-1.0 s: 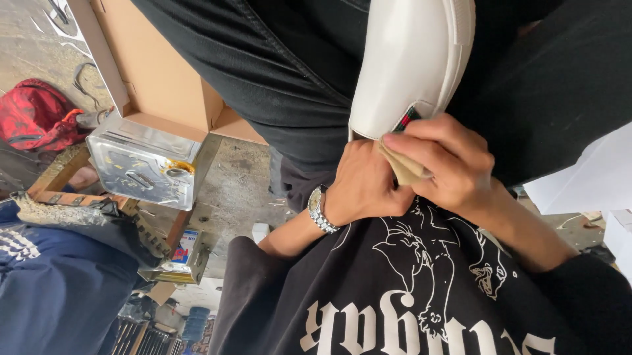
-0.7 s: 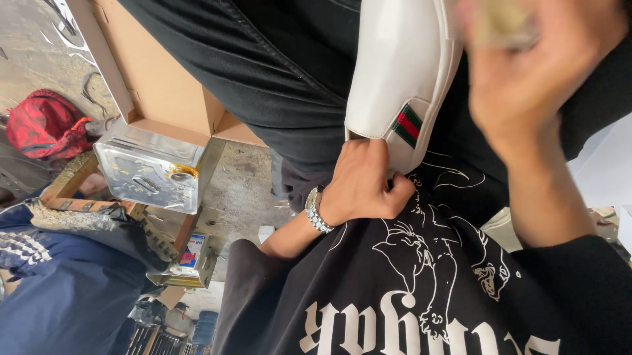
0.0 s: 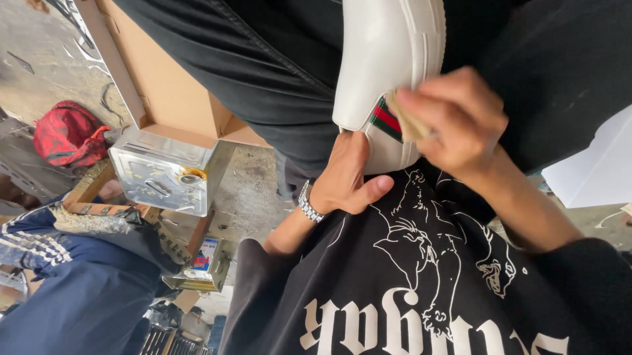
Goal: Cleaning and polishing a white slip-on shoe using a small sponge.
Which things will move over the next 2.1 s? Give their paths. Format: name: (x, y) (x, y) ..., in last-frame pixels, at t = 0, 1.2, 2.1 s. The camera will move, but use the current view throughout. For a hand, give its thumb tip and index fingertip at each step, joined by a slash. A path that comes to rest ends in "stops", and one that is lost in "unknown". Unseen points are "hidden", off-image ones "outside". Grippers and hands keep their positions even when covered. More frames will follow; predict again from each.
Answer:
small beige sponge: (407, 118) outside outside
right hand: (405, 99)/(402, 90) outside outside

